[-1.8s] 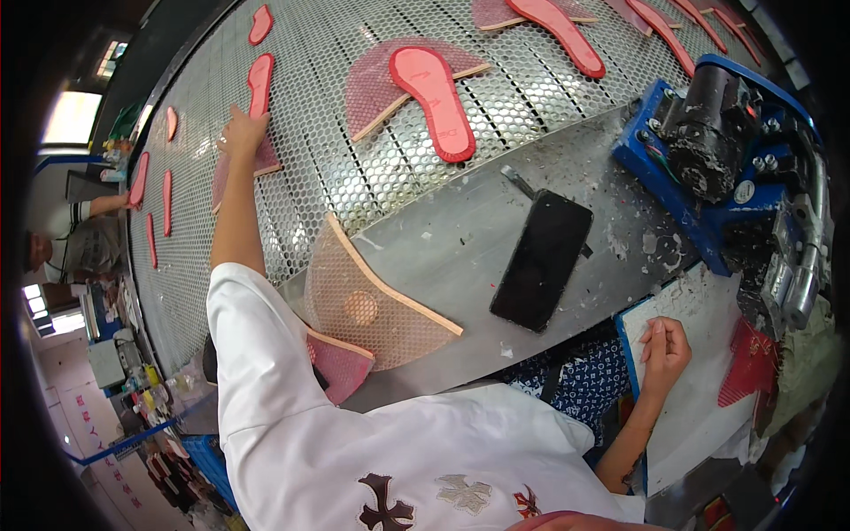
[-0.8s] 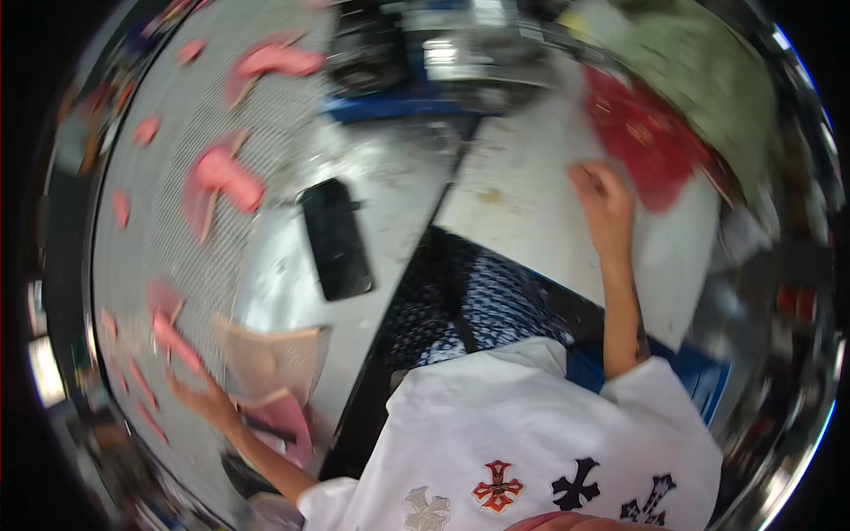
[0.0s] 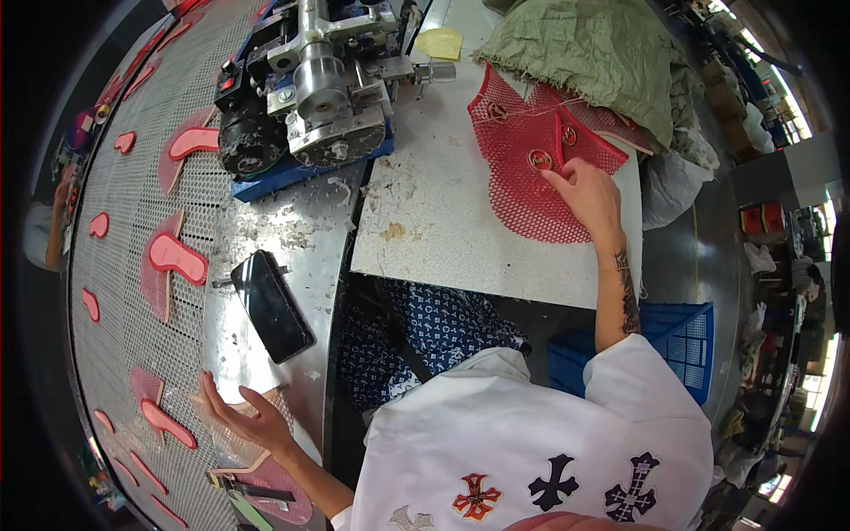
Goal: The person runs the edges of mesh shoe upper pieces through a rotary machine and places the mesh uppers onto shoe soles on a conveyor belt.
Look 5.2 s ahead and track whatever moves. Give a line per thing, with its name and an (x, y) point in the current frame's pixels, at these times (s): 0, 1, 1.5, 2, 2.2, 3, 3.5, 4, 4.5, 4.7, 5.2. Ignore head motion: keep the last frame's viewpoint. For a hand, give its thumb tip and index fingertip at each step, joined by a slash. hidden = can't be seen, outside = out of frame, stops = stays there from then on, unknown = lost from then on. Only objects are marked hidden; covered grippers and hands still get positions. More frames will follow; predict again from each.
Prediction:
red mesh shoe upper: (538, 179) (521, 267) (483, 203) (438, 172) (362, 197) (346, 203) (400, 311) (492, 194) (402, 193) (370, 225) (363, 223)
left hand: (235, 389)/(205, 377) (491, 325)/(491, 256) (442, 207)/(459, 219) (370, 157)/(412, 180) (318, 214)/(357, 225) (380, 233)/(444, 231) (393, 337)/(385, 305) (405, 200)/(448, 255) (331, 206)/(377, 242) (327, 261)/(364, 283) (387, 278)/(458, 302)
right hand: (546, 179)/(570, 184) (494, 280)/(479, 276) (539, 226)/(529, 206) (509, 174)/(508, 195) (424, 142)/(457, 178) (465, 152)/(454, 178) (419, 272)/(397, 199) (529, 247)/(534, 177) (460, 212)/(451, 170) (431, 185)/(416, 180) (538, 157)/(506, 190)

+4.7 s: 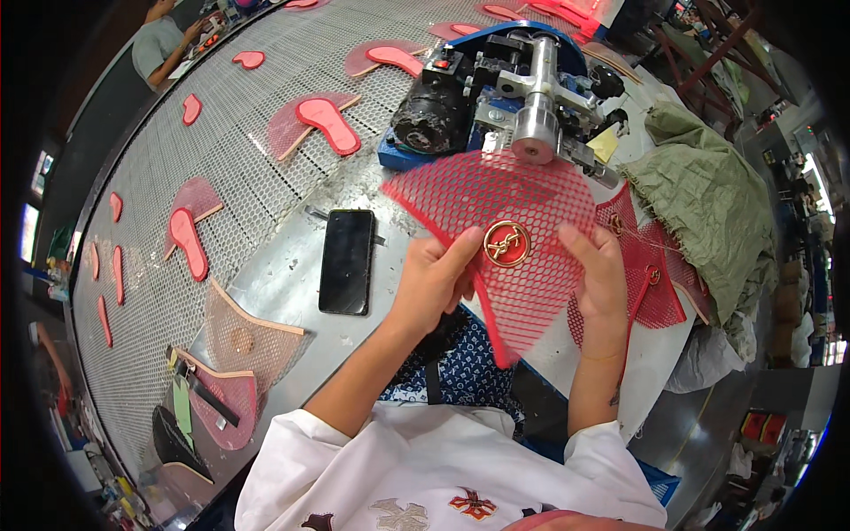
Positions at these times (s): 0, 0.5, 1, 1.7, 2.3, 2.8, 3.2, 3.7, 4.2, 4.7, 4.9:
pink shoe sole with red rim: (118, 273) (118, 273) (118, 273) (118, 273) (118, 273) (129, 242) (123, 253) (139, 289) (182, 244) stops
red mesh shoe upper: (507, 232) (506, 228) (316, 215) (120, 276) (130, 254) (185, 218) stops
red mesh shoe upper: (576, 319) (576, 319) (576, 319) (576, 319) (576, 319) (576, 319) (576, 319) (576, 319) (576, 319) (617, 318) (613, 321)
left hand: (472, 231)/(482, 267) (503, 273)/(539, 322) (289, 242)/(304, 221) (163, 312)/(147, 286) (151, 280)/(139, 279) (130, 273)/(109, 281) (120, 282)/(102, 279) (140, 326)/(116, 323) (177, 297)/(158, 272) (410, 301)/(421, 270) (475, 328)/(503, 305)
right hand: (570, 232)/(560, 223) (638, 259)/(607, 269) (542, 250)/(520, 264) (360, 282)/(361, 255) (363, 300)/(362, 268) (370, 309)/(365, 276) (366, 308)/(360, 275) (360, 308)/(356, 277) (536, 279)/(565, 248) (620, 314)/(661, 316) (622, 323)/(651, 313)

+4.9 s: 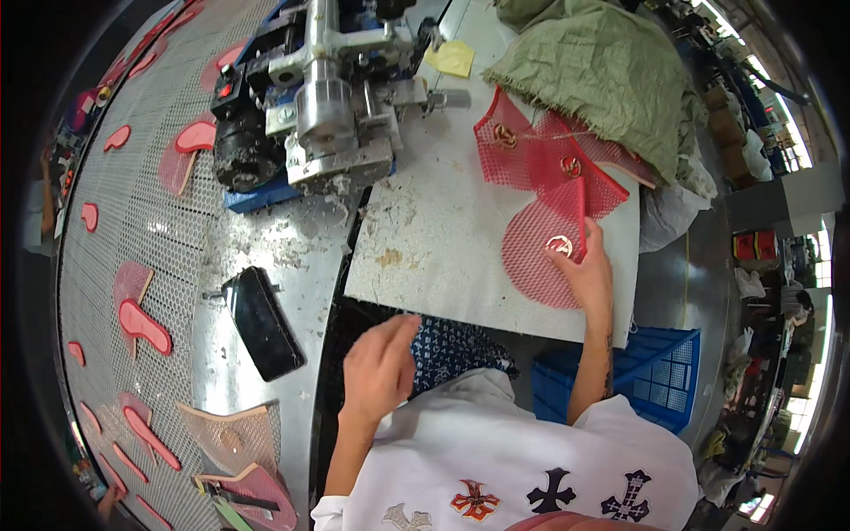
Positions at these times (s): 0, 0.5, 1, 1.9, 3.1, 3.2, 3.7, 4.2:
red mesh shoe upper: (547, 248) (435, 290) (471, 300) (482, 204) (314, 237) (294, 236) hidden (166, 447)
left hand: (399, 351)/(410, 321) (451, 333)/(467, 293) (449, 332)/(478, 294) (417, 189)/(464, 240) (350, 261)/(398, 253) (311, 274)/(351, 246) (136, 506)/(120, 509) (182, 466)/(167, 463)
right hand: (557, 249)/(586, 221) (445, 269)/(442, 240) (474, 310)/(470, 265) (543, 251)/(536, 227) (499, 188)/(499, 200) (493, 212)/(494, 217) (441, 294)/(418, 280) (363, 359)/(333, 347)

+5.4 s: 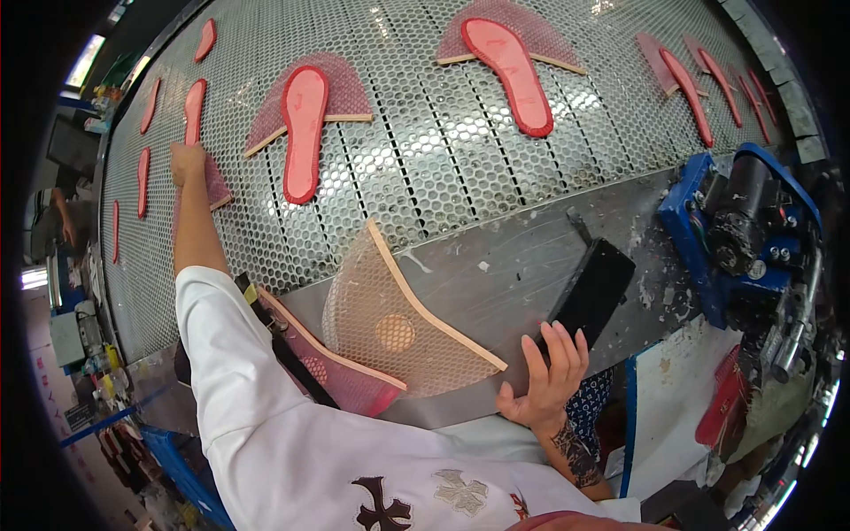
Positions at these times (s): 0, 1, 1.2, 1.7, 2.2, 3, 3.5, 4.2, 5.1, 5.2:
pink shoe sole with red rim: (194, 113) (199, 96) (199, 97) (180, 216) (216, 210) stops
left hand: (197, 141)/(173, 149) (208, 108)/(185, 120) (204, 115)/(180, 125) (206, 254)/(157, 247) (369, 412)/(335, 405) (367, 419)/(365, 422) (363, 413)/(359, 415) (347, 399)/(341, 400) (346, 407)/(335, 409) (343, 411)/(327, 411)
right hand: (507, 383)/(528, 342) (499, 381)/(521, 341) (496, 378)/(518, 337) (500, 378)/(516, 347) (522, 435)/(513, 434) (540, 409)/(530, 395) (533, 412)/(527, 398) (528, 397)/(518, 387) (501, 396)/(505, 396) (506, 392)/(508, 392)

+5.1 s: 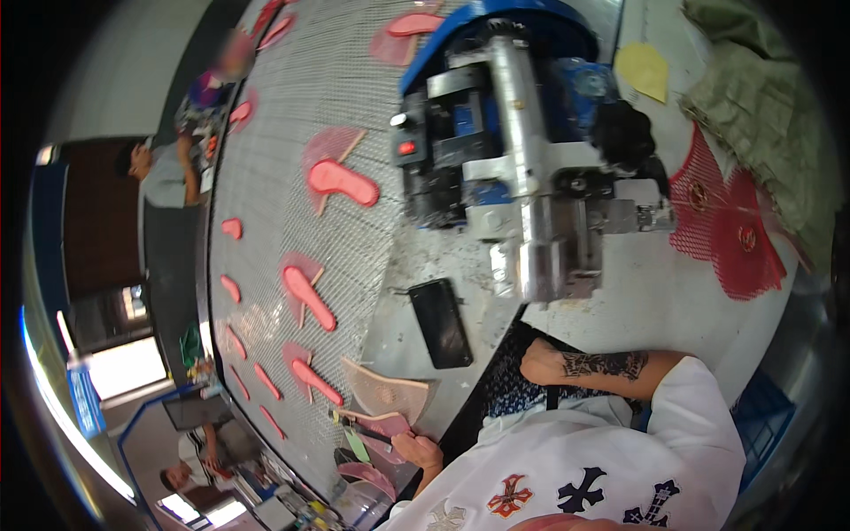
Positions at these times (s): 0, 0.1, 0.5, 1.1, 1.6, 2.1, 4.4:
left hand: (418, 438)/(414, 442) (416, 440)/(412, 445) (412, 434)/(409, 436) (408, 419)/(400, 418) (273, 526)/(272, 518) (264, 497)/(234, 471) outside
right hand: (537, 375)/(540, 373) (531, 373)/(534, 371) (539, 359)/(542, 356) (547, 378)/(535, 363) (610, 432)/(572, 394) outside unknown

